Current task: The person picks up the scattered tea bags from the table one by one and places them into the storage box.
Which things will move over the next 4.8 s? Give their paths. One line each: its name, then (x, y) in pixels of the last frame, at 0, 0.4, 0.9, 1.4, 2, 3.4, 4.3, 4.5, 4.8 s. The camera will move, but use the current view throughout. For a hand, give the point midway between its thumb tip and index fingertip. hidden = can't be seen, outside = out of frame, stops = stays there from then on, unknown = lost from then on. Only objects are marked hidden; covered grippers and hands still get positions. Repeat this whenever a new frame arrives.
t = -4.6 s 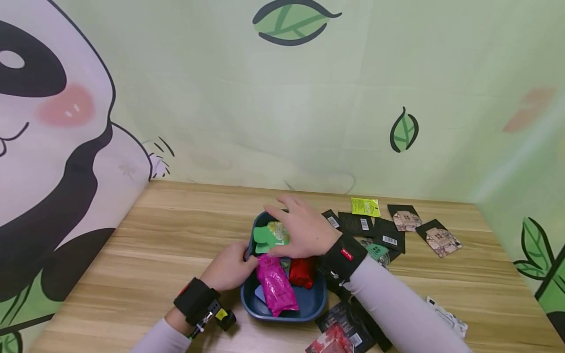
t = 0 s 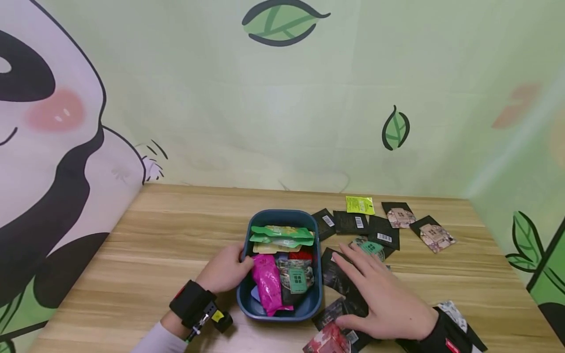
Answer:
black and white tea bag: (456, 320) (456, 320) (456, 320) (449, 325) (446, 319) (299, 266) (281, 277) (289, 275) (289, 275)
right hand: (329, 276) (375, 287) (404, 302) (421, 310) (426, 308) (294, 267) (269, 270) (270, 273) (286, 266)

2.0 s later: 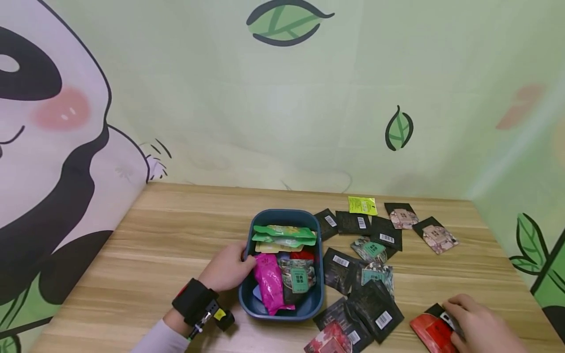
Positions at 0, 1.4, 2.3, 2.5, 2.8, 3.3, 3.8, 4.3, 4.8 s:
black and white tea bag: (448, 321) (299, 264) (284, 273) (290, 269) stops
right hand: (428, 309) (296, 266) (271, 269) (272, 273) (288, 266) (336, 271) (383, 295) (409, 319) (407, 321)

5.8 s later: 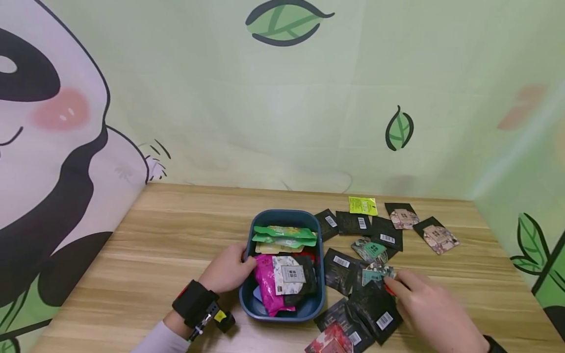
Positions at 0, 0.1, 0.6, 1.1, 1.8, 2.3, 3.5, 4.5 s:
orange-red and black tea bag: (390, 287) (375, 284) (301, 281) (283, 279) (291, 290) stops
black tea bag with barcode: (376, 312) (376, 312) (376, 312) (376, 312) (376, 312) hidden (374, 307) (335, 273)
right hand: (377, 284) (363, 280) (296, 276) (277, 274) (277, 282) (325, 276) (362, 298) (322, 266)

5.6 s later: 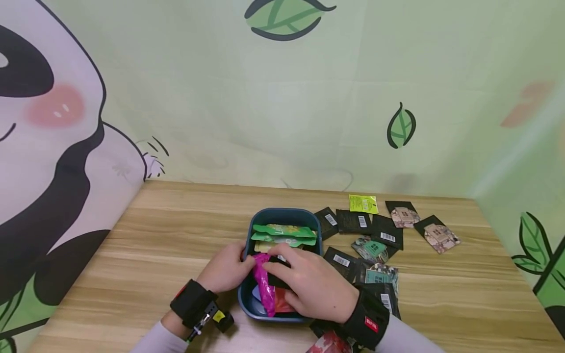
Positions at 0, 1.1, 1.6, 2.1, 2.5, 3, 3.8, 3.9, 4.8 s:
black tea bag with barcode: (279, 273) (282, 289) stops
black tea bag with barcode: (342, 263) (342, 263) (342, 263) (335, 272) (335, 272) (335, 267) (343, 246) (339, 246) (291, 284)
right hand: (269, 271) (312, 257) (319, 254) (318, 263) (321, 265) (326, 257) (331, 238) (328, 238) (282, 272)

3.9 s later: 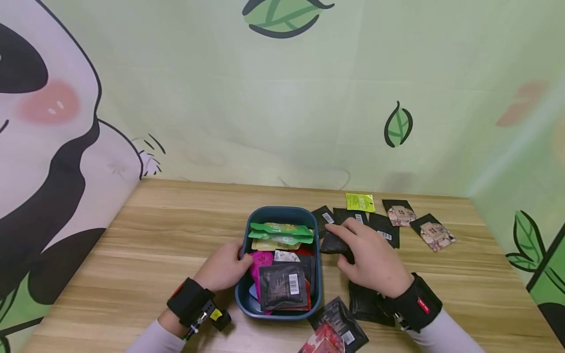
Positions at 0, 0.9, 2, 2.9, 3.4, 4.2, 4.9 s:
black tea bag with barcode: (336, 244) (288, 283) stops
pink floral and black tea bag: (323, 341) (323, 341) (323, 341) (316, 343) (311, 348) (312, 348) (296, 280)
right hand: (325, 236) (279, 270) (314, 271) (311, 339) (311, 346) (313, 342) (298, 278)

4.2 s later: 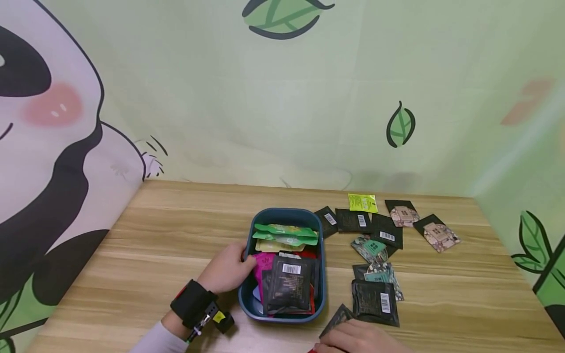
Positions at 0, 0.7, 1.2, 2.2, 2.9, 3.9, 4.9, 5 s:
pink floral and black tea bag: (314, 350) (298, 282) (291, 235) (290, 220) stops
black tea bag with barcode: (340, 317) (340, 317) (340, 317) (340, 317) (340, 317) (340, 342) (345, 348) (345, 350)
right hand: (315, 344) (300, 279) (291, 234) (304, 260) (329, 311) (327, 344) stops

